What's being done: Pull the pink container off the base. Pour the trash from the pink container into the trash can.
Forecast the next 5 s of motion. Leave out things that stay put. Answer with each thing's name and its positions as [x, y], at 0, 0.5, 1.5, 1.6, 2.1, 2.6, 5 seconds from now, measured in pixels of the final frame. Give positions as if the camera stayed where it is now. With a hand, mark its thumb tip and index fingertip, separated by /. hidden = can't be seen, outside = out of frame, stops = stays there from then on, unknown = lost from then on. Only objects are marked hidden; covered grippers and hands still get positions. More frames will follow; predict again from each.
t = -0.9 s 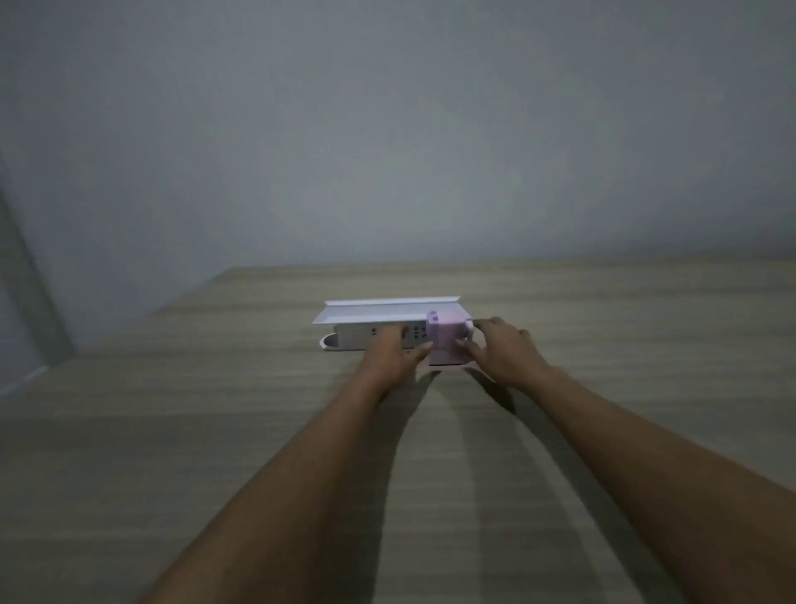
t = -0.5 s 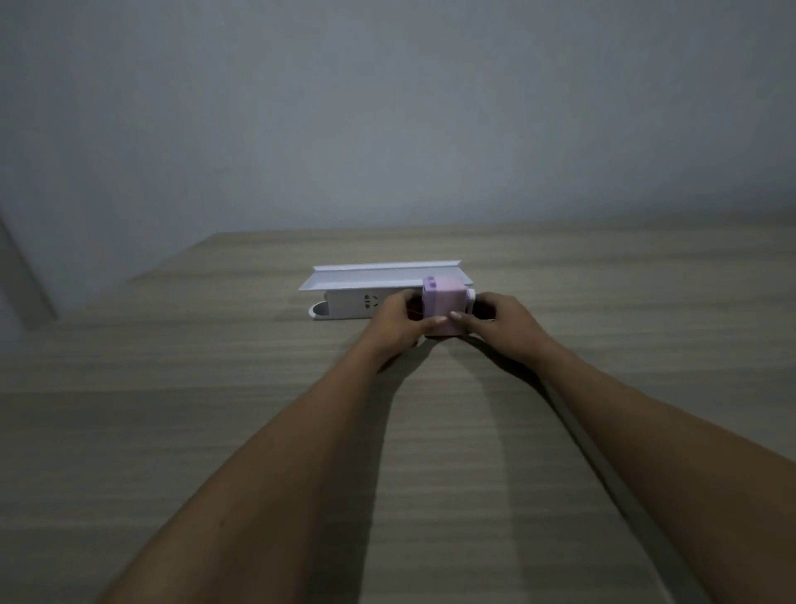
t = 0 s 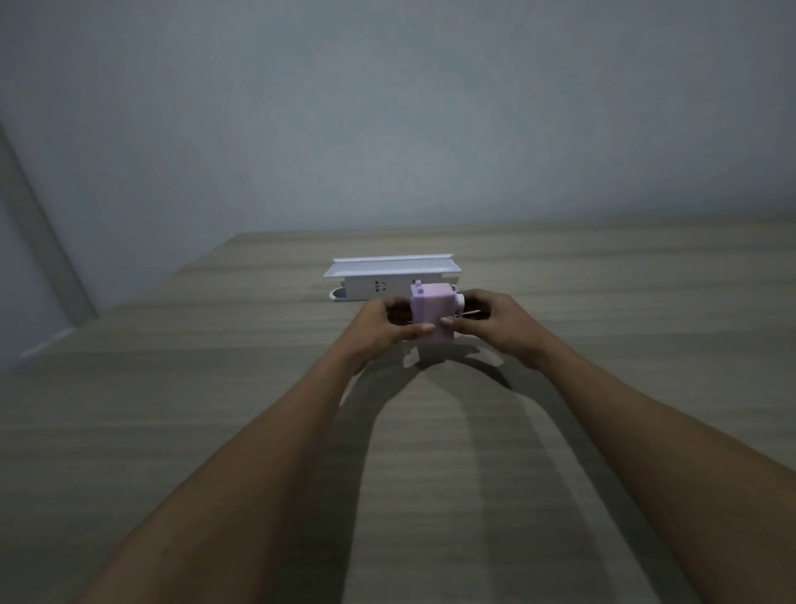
pink pencil sharpener base: [434, 311] [436, 371] [442, 374] [439, 377] [446, 395] stops
small translucent pink container: hidden hidden [366, 382] [364, 374] [504, 370] outside outside
left hand: [428, 333]/[419, 309] [423, 400]/[417, 368] [355, 399]/[342, 359] [352, 393]/[339, 352] [491, 395]/[469, 340] outside/[792, 384] outside
right hand: [448, 325]/[446, 304] [451, 388]/[449, 357] [447, 392]/[461, 331] [450, 382]/[464, 318] [530, 404]/[523, 331] outside unknown

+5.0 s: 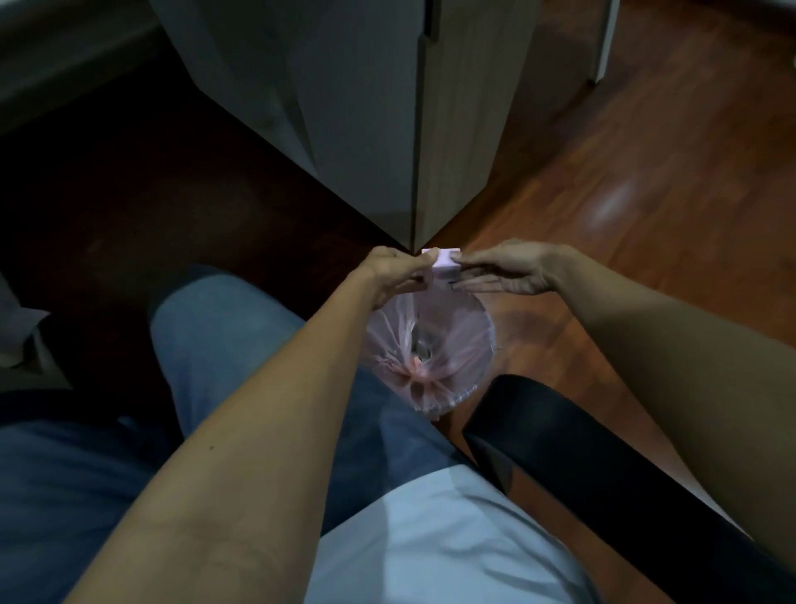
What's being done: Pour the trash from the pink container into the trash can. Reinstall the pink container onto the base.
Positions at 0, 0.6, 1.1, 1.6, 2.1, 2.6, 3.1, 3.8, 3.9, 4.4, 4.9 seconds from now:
small translucent pink container: [442, 262] [410, 174] outside outside outside outside outside hidden hidden hidden hidden
left hand: [438, 259]/[425, 272] [406, 203]/[385, 165] outside outside outside outside outside outside outside outside outside

